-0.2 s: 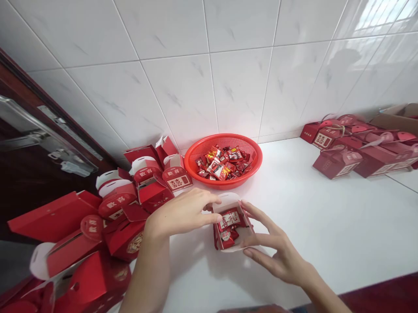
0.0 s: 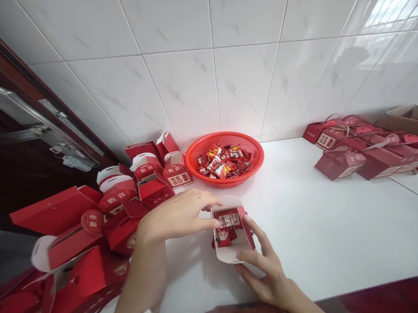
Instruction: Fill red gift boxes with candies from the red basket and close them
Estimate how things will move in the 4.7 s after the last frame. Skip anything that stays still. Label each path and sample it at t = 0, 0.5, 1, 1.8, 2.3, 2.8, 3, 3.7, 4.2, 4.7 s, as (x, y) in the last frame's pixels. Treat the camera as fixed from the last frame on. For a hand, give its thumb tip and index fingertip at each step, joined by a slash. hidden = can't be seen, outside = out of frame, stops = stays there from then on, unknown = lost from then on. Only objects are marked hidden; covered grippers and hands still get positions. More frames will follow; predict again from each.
left hand: (221, 222)/(222, 212) (225, 220)/(236, 209) (233, 210)/(229, 212) (238, 216)/(229, 209) (234, 217)/(228, 212) (232, 218)/(230, 213) (231, 217)/(231, 213) (228, 218)/(233, 214) (228, 217)/(233, 213) (221, 217)/(226, 204)
right hand: (244, 259)/(237, 258) (247, 256)/(237, 255) (245, 254)/(237, 247) (249, 249)/(241, 245) (249, 248)/(242, 244) (248, 248)/(242, 246) (249, 249)/(242, 246) (248, 246)/(242, 244) (249, 249)/(241, 243) (250, 244)/(245, 230)

